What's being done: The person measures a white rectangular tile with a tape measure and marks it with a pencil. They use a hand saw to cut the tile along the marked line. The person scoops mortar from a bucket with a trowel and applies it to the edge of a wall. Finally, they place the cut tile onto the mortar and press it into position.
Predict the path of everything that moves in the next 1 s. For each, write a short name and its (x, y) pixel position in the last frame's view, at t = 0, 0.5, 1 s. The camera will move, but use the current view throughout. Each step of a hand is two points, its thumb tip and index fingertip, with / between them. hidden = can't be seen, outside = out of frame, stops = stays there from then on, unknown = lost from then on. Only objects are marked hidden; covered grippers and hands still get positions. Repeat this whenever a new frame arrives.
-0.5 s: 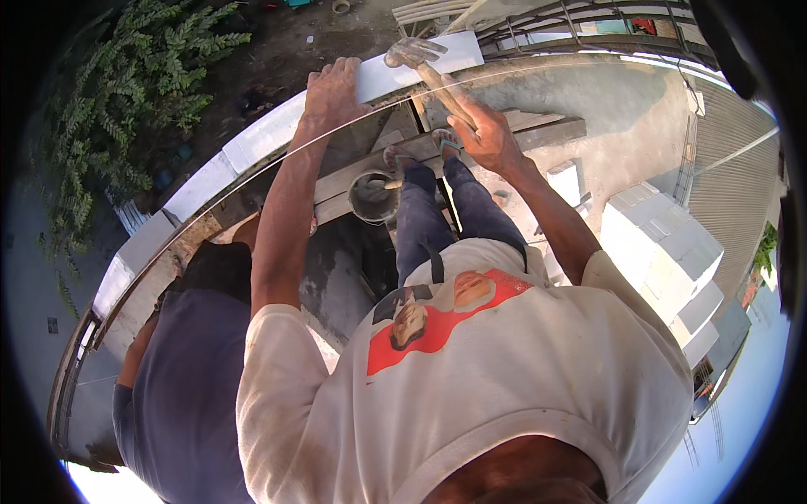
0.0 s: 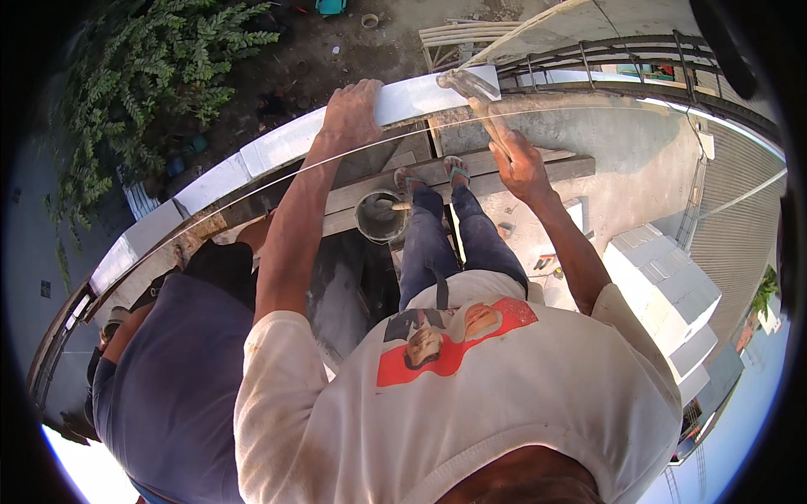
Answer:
hammer with wooden handle: (482, 111) (486, 110) (497, 105)
right hand: (495, 148)/(494, 117) (501, 150)/(500, 118) (513, 146)/(513, 121)

